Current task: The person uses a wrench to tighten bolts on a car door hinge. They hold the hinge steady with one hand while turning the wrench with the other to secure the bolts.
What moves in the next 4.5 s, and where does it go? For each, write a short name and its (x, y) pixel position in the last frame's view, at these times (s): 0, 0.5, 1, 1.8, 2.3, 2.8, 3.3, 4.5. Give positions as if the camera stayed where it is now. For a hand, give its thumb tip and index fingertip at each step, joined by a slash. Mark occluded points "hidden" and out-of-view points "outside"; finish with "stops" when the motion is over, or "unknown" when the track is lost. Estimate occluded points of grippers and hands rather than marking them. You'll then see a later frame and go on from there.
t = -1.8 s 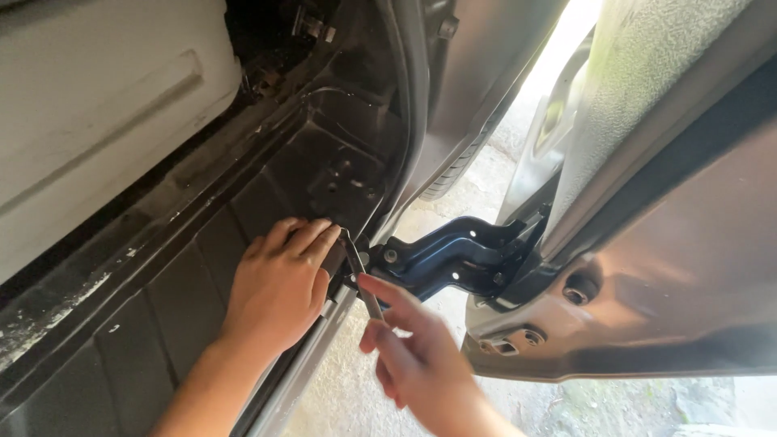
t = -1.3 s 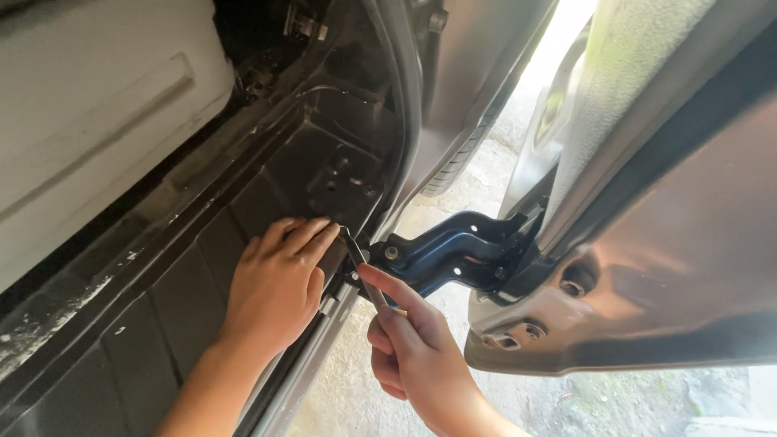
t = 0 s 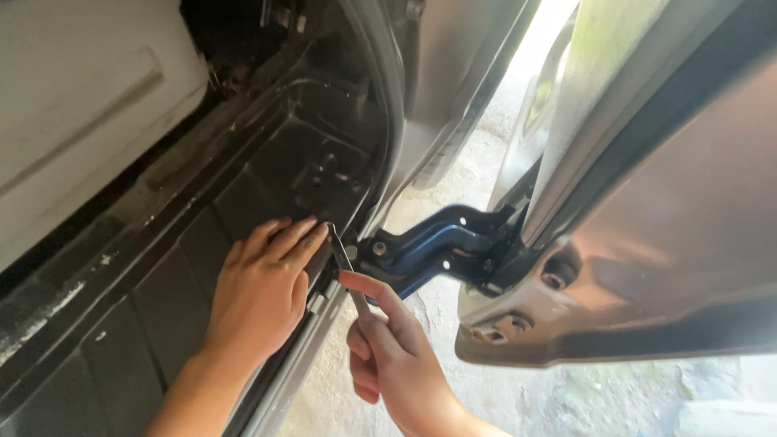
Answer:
metal ring wrench: (357, 295) (364, 292) (362, 294) (366, 293) (361, 296) (405, 285) (407, 345) (383, 311)
left hand: (300, 274)/(324, 227) (296, 273)/(329, 230) (295, 274)/(327, 227) (285, 264)/(320, 232) (284, 266)/(320, 236) (294, 272)/(327, 229) (351, 296)/(363, 270) (381, 318)/(396, 372)
right hand: (368, 314)/(342, 278) (375, 302)/(357, 275) (366, 294)/(345, 276) (372, 294)/(337, 287) (365, 298)/(332, 300) (411, 300)/(380, 301) (416, 360)/(393, 373) (385, 279)/(395, 306)

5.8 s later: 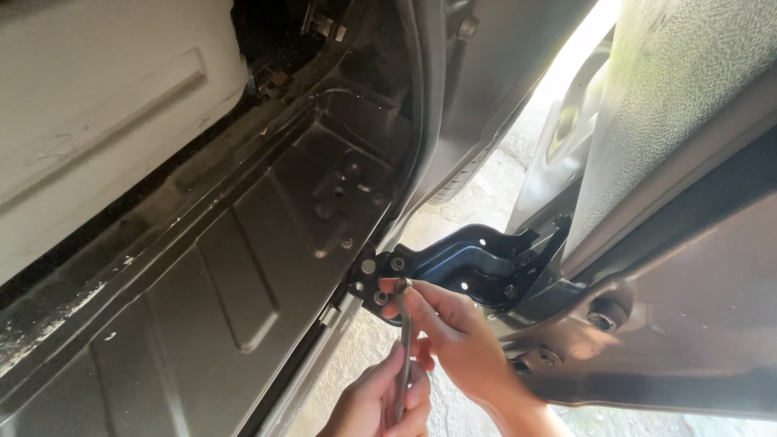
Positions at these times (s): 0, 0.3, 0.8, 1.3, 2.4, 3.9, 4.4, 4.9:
metal ring wrench: (407, 352) (402, 353) (388, 360) (390, 363) (371, 365) stops
left hand: (401, 338)/(411, 400) (394, 336)/(415, 376) (380, 342)/(400, 399) (380, 347)/(406, 407) unknown
right hand: (406, 296)/(379, 292) (397, 296)/(393, 287) (377, 318)/(382, 279) (382, 328)/(386, 278) (367, 336)/(384, 279) (368, 333)/(380, 345) (369, 345)/(353, 385) (367, 336)/(349, 377)

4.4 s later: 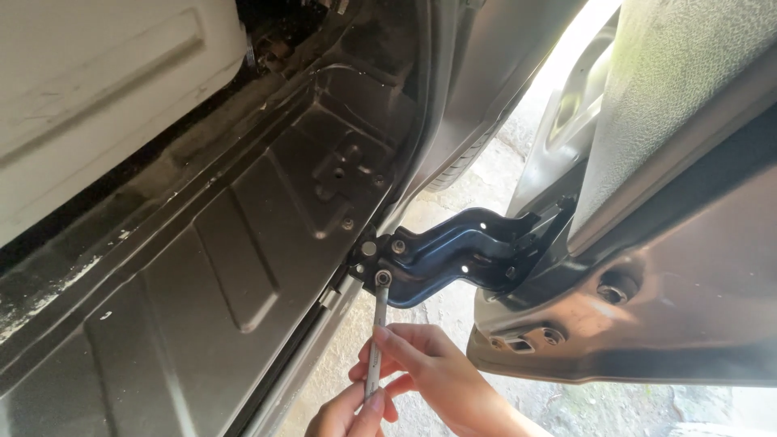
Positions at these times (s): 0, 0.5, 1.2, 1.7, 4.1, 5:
metal ring wrench: (376, 347) (371, 347) (368, 349) (396, 324) (408, 323) (416, 321)
left hand: (376, 398)/(383, 383) (364, 401)/(365, 391) (366, 391)/(368, 427) unknown
right hand: (374, 329)/(359, 370) (372, 320)/(354, 361) (369, 321)/(341, 361) (399, 290)/(377, 317) (406, 284)/(386, 319) (415, 308)/(392, 328)

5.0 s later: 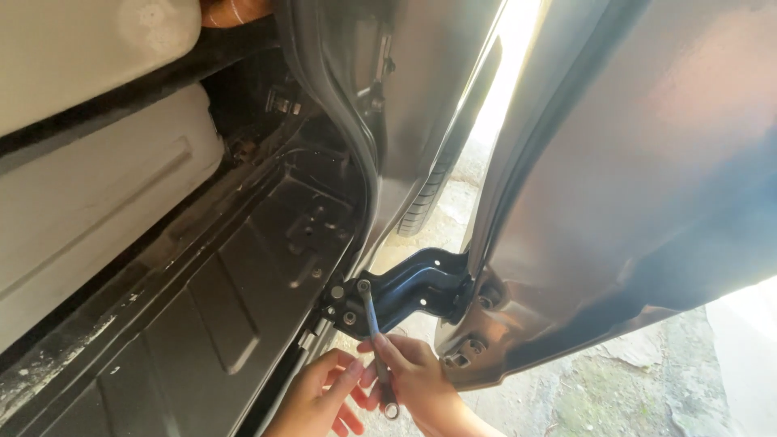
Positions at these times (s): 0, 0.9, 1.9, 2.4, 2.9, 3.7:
metal ring wrench: (378, 347) (386, 323) (373, 343) (374, 347) (371, 341) (372, 340)
left hand: (361, 360)/(365, 381) (351, 371)/(354, 391) (353, 376)/(358, 395) (355, 379)/(358, 397) (347, 368)/(352, 389) (349, 371)/(354, 388)

